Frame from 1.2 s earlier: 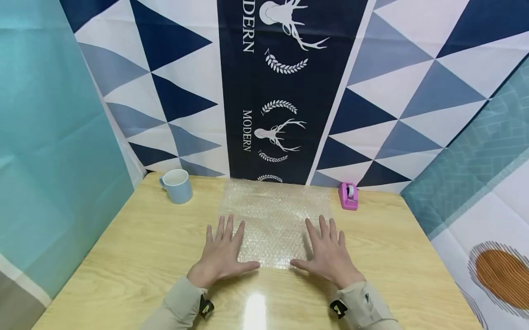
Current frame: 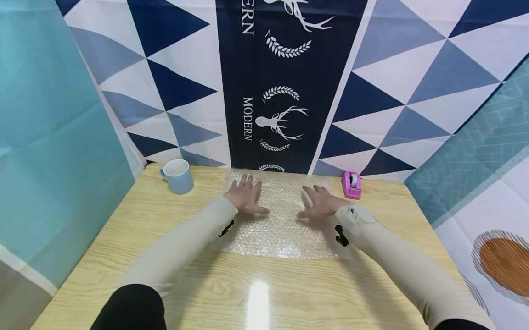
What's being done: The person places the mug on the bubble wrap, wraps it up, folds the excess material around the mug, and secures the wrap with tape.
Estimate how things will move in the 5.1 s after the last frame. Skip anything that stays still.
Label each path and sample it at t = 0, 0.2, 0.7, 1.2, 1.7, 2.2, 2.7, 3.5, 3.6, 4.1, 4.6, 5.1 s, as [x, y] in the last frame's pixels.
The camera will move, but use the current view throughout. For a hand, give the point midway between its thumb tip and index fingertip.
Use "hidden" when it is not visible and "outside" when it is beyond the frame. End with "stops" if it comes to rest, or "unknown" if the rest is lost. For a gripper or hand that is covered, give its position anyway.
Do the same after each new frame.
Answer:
clear bubble wrap sheet: [280, 212] [280, 212] [281, 212] [281, 212] [280, 214] [278, 221] [276, 231] [273, 246] stops
left hand: [272, 197] [271, 193] [271, 185] [269, 190] [268, 194] [266, 200] [264, 208] [261, 218] unknown
right hand: [309, 201] [309, 196] [305, 190] [306, 192] [305, 195] [304, 201] [304, 209] [303, 221] [304, 222] [308, 222] [323, 203] [329, 208]

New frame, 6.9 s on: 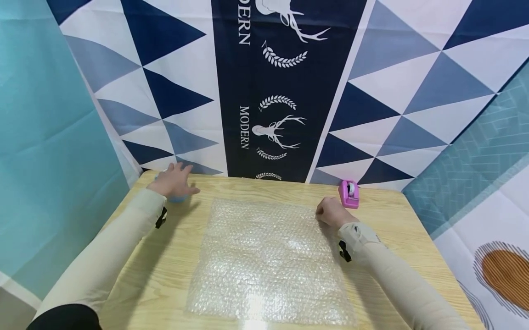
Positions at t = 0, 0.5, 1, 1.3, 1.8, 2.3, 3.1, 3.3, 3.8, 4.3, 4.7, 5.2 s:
light blue mug: [175, 190] [176, 188] [176, 189] [178, 195] [190, 201] [205, 208] [235, 223] [242, 227] [264, 237] [275, 240] stops
left hand: [204, 177] [196, 178] [190, 181] [195, 187] [208, 191] [221, 202] [250, 220] [259, 223] [281, 234] [294, 240] [296, 236] [275, 204]

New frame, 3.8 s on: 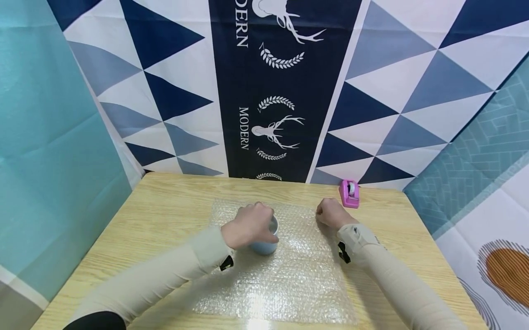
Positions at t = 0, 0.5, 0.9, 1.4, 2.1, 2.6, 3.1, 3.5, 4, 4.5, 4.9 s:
light blue mug: [264, 236] [275, 239] stops
left hand: [280, 233] [293, 239] [295, 235] [274, 203] [237, 203] [226, 212] [229, 201] [232, 200] [240, 201] [254, 205] [272, 217]

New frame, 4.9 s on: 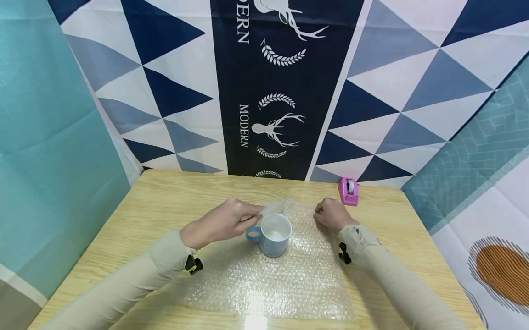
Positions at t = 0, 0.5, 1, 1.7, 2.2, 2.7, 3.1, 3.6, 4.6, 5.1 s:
left hand: [273, 215] [288, 234] [285, 243] [277, 243] stops
right hand: [324, 214] [324, 213] [324, 214] [324, 214] [327, 211] [336, 208] [334, 211] [328, 212] [320, 205] [299, 210]

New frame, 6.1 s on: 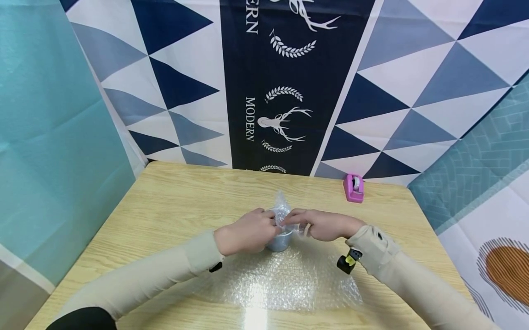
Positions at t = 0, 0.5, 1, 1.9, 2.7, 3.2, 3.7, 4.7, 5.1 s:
clear bubble wrap sheet: [277, 261] [277, 260] [276, 259] [276, 260] [276, 260] [276, 261] [277, 260] [272, 260] [262, 252]
right hand: [305, 228] [302, 229] [300, 224] [308, 227] [344, 253] [349, 268] [346, 257] [335, 262] [326, 222]

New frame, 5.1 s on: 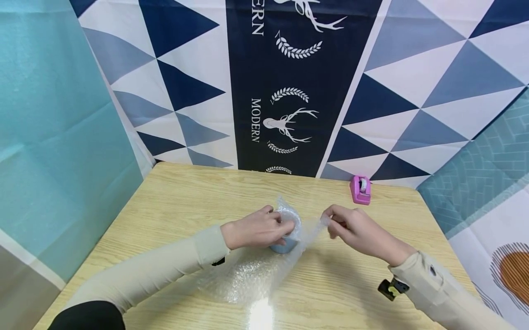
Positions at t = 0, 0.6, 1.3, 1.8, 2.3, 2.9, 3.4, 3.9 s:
left hand: [293, 238] [294, 237] [293, 237] [288, 232] [292, 236] [292, 238] [265, 241] [238, 272]
right hand: [332, 224] [308, 209] [306, 234] [302, 233] [300, 235] [300, 239] stops

